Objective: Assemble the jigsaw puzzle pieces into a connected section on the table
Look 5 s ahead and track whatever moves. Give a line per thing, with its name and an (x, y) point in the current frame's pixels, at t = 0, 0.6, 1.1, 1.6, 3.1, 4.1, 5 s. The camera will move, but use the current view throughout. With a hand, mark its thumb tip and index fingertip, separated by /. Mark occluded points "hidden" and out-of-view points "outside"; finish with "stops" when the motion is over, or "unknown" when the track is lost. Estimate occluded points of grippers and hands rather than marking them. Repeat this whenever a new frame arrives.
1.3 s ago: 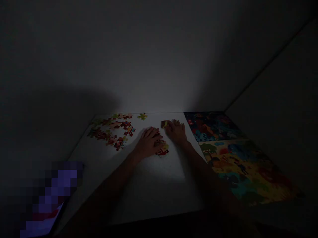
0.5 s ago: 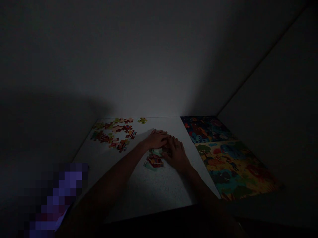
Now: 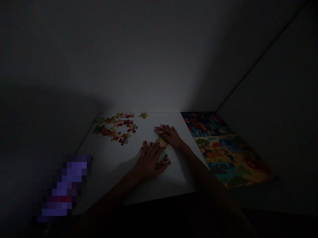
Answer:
bunch of colorful jigsaw pieces: (160, 145) (167, 149) (162, 144) (163, 151) (164, 141) (163, 139) (164, 136)
left hand: (166, 166)/(164, 148) (171, 138)/(173, 134) (167, 167)/(166, 152) (174, 139)/(178, 133) (163, 140)/(163, 132) (151, 135)/(150, 134) (166, 135)/(167, 129)
right hand: (162, 133)/(158, 127) (172, 145)/(175, 136) (158, 133)/(160, 126) (176, 149)/(181, 139) (161, 154)/(167, 141) (169, 139)/(173, 132) (162, 162)/(166, 146)

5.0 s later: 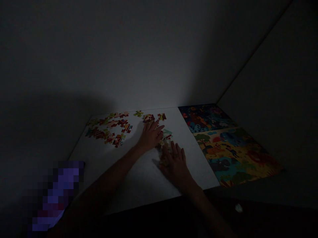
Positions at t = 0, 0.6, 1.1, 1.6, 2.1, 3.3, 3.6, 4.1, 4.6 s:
bunch of colorful jigsaw pieces: (160, 134) (156, 136) (155, 137) (158, 135) (151, 137) (144, 135) (148, 136) stops
red and pink jigsaw corner piece: hidden hidden hidden hidden hidden hidden (161, 121) (161, 111) (161, 111)
left hand: (162, 133)/(164, 126) (154, 144)/(154, 135) (170, 154)/(169, 142) (160, 132)/(161, 126) (159, 155)/(159, 144) (154, 143)/(155, 135) (167, 149)/(168, 141) (154, 124)/(156, 120) (158, 156)/(158, 142)
right hand: (159, 162)/(163, 145) (160, 136)/(163, 128) (168, 131)/(167, 125) (161, 152)/(166, 138) (156, 129)/(158, 122) (160, 124)/(159, 118) (160, 125)/(153, 123) (155, 148)/(158, 135) (150, 125)/(150, 120)

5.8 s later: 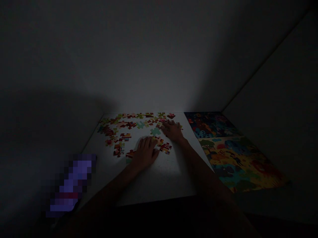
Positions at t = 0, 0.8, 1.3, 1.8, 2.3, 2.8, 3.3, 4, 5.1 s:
bunch of colorful jigsaw pieces: (156, 137) (162, 132) (155, 134) hidden hidden hidden hidden hidden hidden
left hand: (156, 151)/(156, 142) (159, 130)/(162, 125) (151, 148)/(151, 138) unknown
right hand: (161, 128)/(162, 123) (170, 140)/(175, 132) (164, 129)/(161, 128) (141, 150)/(139, 137) (169, 139)/(166, 133) (160, 135)/(160, 130) (164, 131)/(164, 126) (167, 136)/(167, 130) (174, 124)/(175, 119)

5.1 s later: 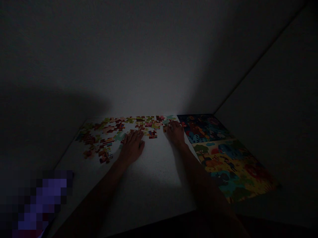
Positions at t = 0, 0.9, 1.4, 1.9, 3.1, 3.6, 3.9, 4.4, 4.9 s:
left hand: (143, 142)/(144, 135) (148, 149)/(151, 140) (140, 143)/(140, 136) (137, 142)/(138, 136) (129, 144)/(131, 139) (133, 147)/(136, 142) (126, 144)/(130, 140) (120, 144)/(125, 144) (119, 146)/(124, 149)

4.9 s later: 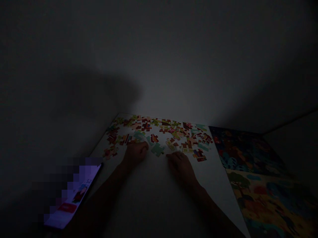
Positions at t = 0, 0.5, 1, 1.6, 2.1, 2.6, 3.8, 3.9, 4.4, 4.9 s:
mint green jigsaw piece: (158, 150) (158, 150) (167, 152) stops
orange striped jigsaw piece with mint edge: hidden hidden hidden hidden hidden hidden (155, 150) (155, 150) (154, 153) (163, 163)
red jigsaw piece with pale stripe: (155, 139) (155, 139) (155, 139) (154, 145) (151, 148) (154, 152) hidden hidden hidden hidden
left hand: (144, 148)/(147, 151) (144, 144)/(150, 145) (149, 147)/(154, 144) (153, 150)/(153, 145) (154, 151)/(153, 150) (153, 155)/(159, 153) (133, 140)/(135, 135) (134, 140)/(135, 135) (157, 158)/(159, 148) (163, 169)/(168, 156)
right hand: (171, 160)/(166, 157) (167, 160)/(168, 162) (167, 163)/(165, 158) (163, 169)/(164, 156) (176, 157)/(174, 157) (182, 151)/(180, 148) (181, 153)/(179, 151) (192, 146)/(190, 143) (203, 138)/(210, 138) unknown

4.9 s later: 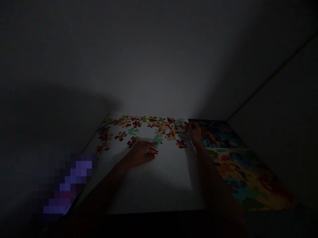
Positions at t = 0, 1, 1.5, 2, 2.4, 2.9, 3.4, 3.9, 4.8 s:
mint green jigsaw piece: (158, 140) (158, 140) (157, 139) (157, 139) (157, 139) (157, 139) (157, 139) (156, 137) (148, 144)
red jigsaw piece with pale stripe: hidden hidden (145, 146) (143, 145) (141, 146) (141, 146) (145, 143) (141, 141) hidden
left hand: (152, 155)/(156, 144) (153, 156)/(157, 149) (142, 150)/(146, 145) (143, 150)/(144, 143) (122, 139)/(120, 134) (118, 140)/(119, 136) (146, 150)/(148, 144) (145, 149)/(147, 142) (144, 148)/(145, 141)

